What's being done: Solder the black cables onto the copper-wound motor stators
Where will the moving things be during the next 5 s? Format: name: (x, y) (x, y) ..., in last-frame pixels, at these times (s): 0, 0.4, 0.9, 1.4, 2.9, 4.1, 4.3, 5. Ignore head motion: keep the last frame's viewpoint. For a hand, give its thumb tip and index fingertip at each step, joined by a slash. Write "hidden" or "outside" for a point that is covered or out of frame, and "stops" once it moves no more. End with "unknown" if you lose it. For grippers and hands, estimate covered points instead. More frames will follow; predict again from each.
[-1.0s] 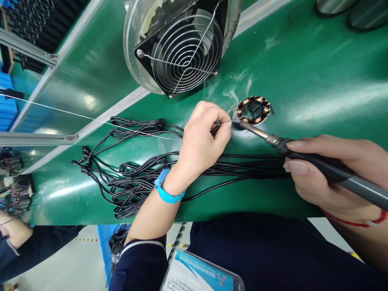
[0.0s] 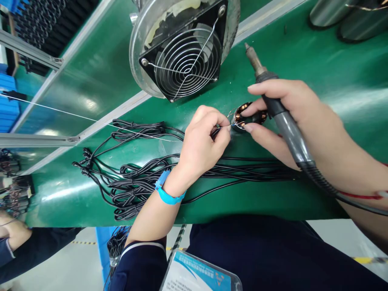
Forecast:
soldering iron: (281, 117) (276, 116) (277, 114) (269, 127) (258, 133) (277, 132) (280, 132) outside
copper-wound motor stator: (250, 116) (248, 115) (249, 118) (245, 131) (234, 130) (168, 114) stops
black cable: (164, 130) (163, 130) (161, 129) (161, 129) (159, 129) (143, 131) stops
thin silver solder wire: (115, 127) (113, 122) (96, 133) (86, 128) (81, 132) (49, 134) (59, 123) (91, 141)
left hand: (220, 126)/(225, 131) (224, 125)/(228, 130) (223, 122)/(220, 123) (221, 124)/(215, 129) (219, 124)/(220, 135) (223, 126)/(212, 113) (233, 133)/(228, 126) (230, 144)/(234, 143)
right hand: (247, 123)/(243, 91) (246, 121)/(242, 95) (251, 122)/(245, 86) (249, 132)/(236, 105) (236, 133)/(227, 113) (242, 134)/(239, 106) (245, 127)/(241, 105) outside

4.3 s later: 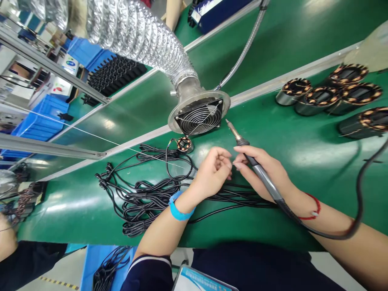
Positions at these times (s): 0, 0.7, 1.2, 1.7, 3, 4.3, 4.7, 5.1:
soldering iron: (256, 167) outside (261, 179) (251, 170) (265, 159) (352, 170) (344, 162) (295, 170)
copper-wound motor stator: (364, 124) (364, 126) (239, 165) (238, 169) (247, 156) stops
black cable: hidden hidden hidden hidden hidden (248, 179) (245, 177) (242, 185)
thin silver solder wire: (124, 146) (130, 158) (117, 155) (118, 158) (124, 146) stops
left hand: (230, 164)/(226, 159) (229, 172)/(232, 171) (222, 160)/(221, 167) (230, 161)/(228, 166) (229, 158)/(231, 165) (245, 183)/(247, 179) (243, 175)/(246, 184) (246, 170)/(249, 186)
right hand: (237, 161)/(232, 149) (356, 140)/(352, 125) (242, 177)/(236, 163) (239, 173)/(229, 159) (244, 162)/(243, 144) (305, 165)/(304, 138) (288, 161)/(301, 133) (261, 171)/(261, 148)

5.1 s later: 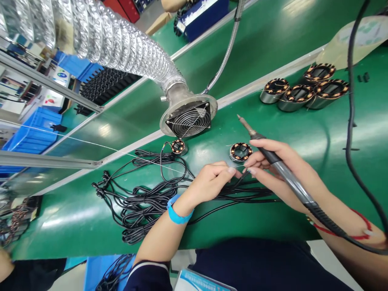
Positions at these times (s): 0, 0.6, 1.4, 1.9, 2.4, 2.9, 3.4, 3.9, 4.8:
soldering iron: (278, 163) (263, 164) (246, 162) (266, 170) (266, 175) (266, 175) (255, 166) (240, 159) (241, 160)
copper-wound motor stator: (241, 153) (241, 153) (226, 152) stops
black cable: (233, 181) (222, 174) (217, 169) (216, 161) (216, 161) (216, 160) (216, 159) (216, 159) (210, 162)
thin silver solder wire: (118, 151) (117, 165) (123, 164) (125, 167) (132, 168) (136, 169) (136, 169) (134, 169) (130, 156)
left hand: (236, 167)/(241, 182) (236, 171)/(229, 175) (229, 167)/(222, 174) (215, 161)/(214, 164) (215, 160)/(214, 164) (214, 158)/(212, 163) (214, 158)/(213, 163) (215, 158)/(214, 162) (216, 161)/(216, 165)
right hand: (249, 166)/(247, 145) (239, 166)/(236, 144) (226, 163)/(222, 146) (250, 170)/(243, 156) (249, 171)/(241, 165) (251, 172)/(245, 168) (240, 165)/(231, 150) (227, 160)/(219, 143) (226, 159)/(219, 142)

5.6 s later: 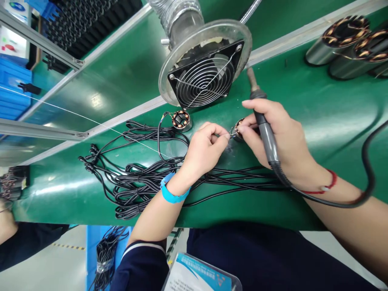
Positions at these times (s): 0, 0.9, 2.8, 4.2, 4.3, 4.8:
soldering iron: (265, 129) (314, 166) hidden (271, 137) (273, 137) (275, 136)
black cable: (217, 138) (216, 138) (217, 137) (229, 139) (229, 140) (219, 140)
thin silver solder wire: (118, 133) (128, 135) (125, 135) (116, 112) (116, 121) (118, 111)
left hand: (226, 137)/(226, 141) (227, 136)/(227, 141) (228, 135)/(228, 140) (237, 137)/(237, 138) (234, 138)/(237, 137) (225, 137)/(231, 141)
right hand: (242, 128)/(236, 106) (279, 159)/(284, 158) unknown

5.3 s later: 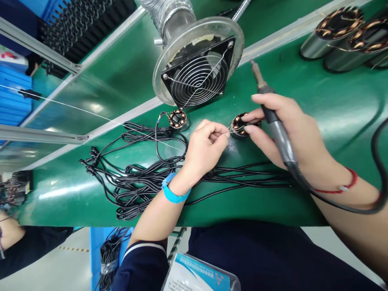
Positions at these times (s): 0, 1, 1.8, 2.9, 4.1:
soldering iron: (275, 124) (314, 166) (290, 125) (292, 131) (296, 133)
copper-wound motor stator: (244, 125) (246, 124) (245, 125) (251, 139) (187, 134)
black cable: (215, 136) (219, 135) (218, 136) (210, 167) (179, 161)
thin silver solder wire: (118, 124) (131, 128) (126, 126) (103, 137) (79, 147)
left hand: (224, 135)/(228, 137) (224, 133)/(230, 136) (225, 133)/(230, 136) (240, 133)/(237, 136) (188, 134)/(182, 125)
right hand: (248, 127)/(246, 99) (281, 157)/(278, 149) (257, 127)/(249, 102) (262, 134)/(260, 103) (274, 129)/(269, 103)

